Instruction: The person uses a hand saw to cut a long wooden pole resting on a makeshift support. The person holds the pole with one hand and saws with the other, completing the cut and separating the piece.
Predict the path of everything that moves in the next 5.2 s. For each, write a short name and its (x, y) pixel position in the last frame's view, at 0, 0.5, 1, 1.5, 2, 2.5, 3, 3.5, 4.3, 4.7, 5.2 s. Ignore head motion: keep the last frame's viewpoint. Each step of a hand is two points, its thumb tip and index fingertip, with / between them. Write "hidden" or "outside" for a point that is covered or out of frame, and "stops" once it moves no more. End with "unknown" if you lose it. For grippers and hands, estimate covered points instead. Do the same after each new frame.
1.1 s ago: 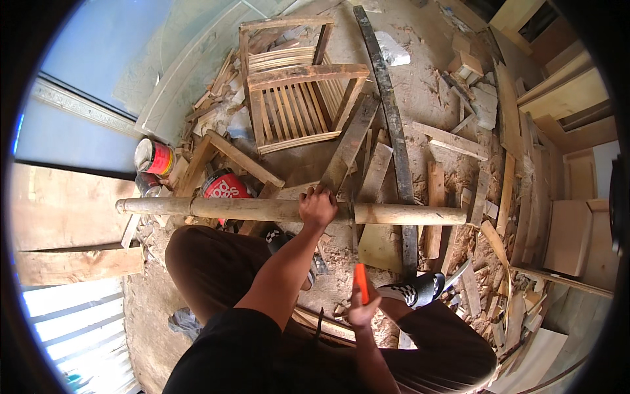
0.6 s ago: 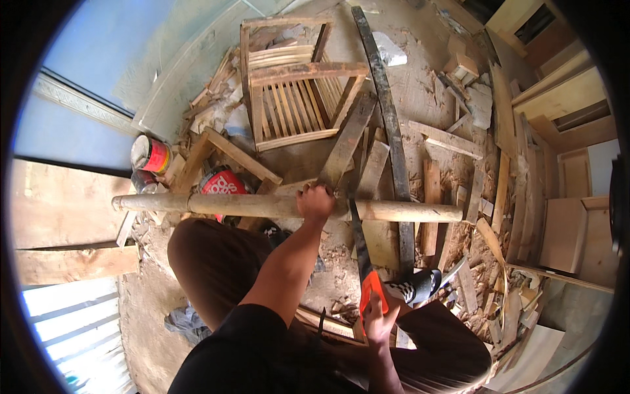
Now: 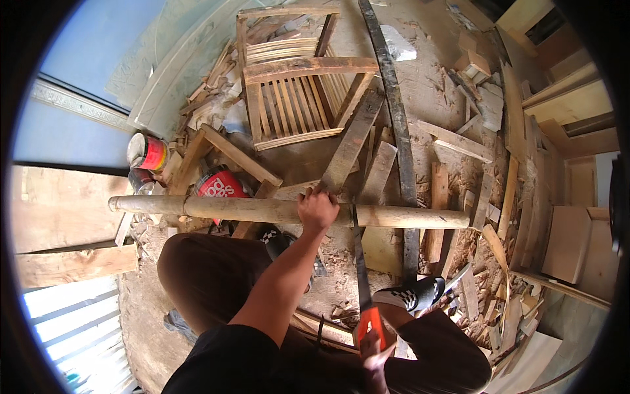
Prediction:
hand saw with orange handle: (364, 294) (363, 250) (360, 292) (362, 295) (366, 297) (362, 259) (364, 291) (359, 258) (366, 292) (378, 281) (363, 280)
right hand: (372, 323)/(374, 313) (363, 276)/(368, 261) (359, 324)/(365, 306) (368, 331)/(365, 318) (376, 327)/(376, 317) (364, 285)/(370, 268) (369, 330)/(367, 319) (363, 283)/(365, 270) (375, 329)/(372, 319) (399, 302)/(389, 309) (362, 306)/(369, 292)

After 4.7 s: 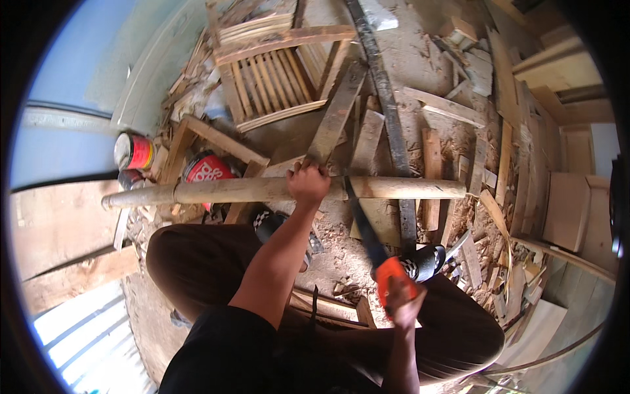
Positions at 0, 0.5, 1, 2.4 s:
hand saw with orange handle: (377, 254) (361, 255) (358, 226) (366, 267)
right hand: (400, 275)/(390, 283) (362, 281)/(368, 266) (358, 251)/(362, 239) (378, 307)/(374, 295)

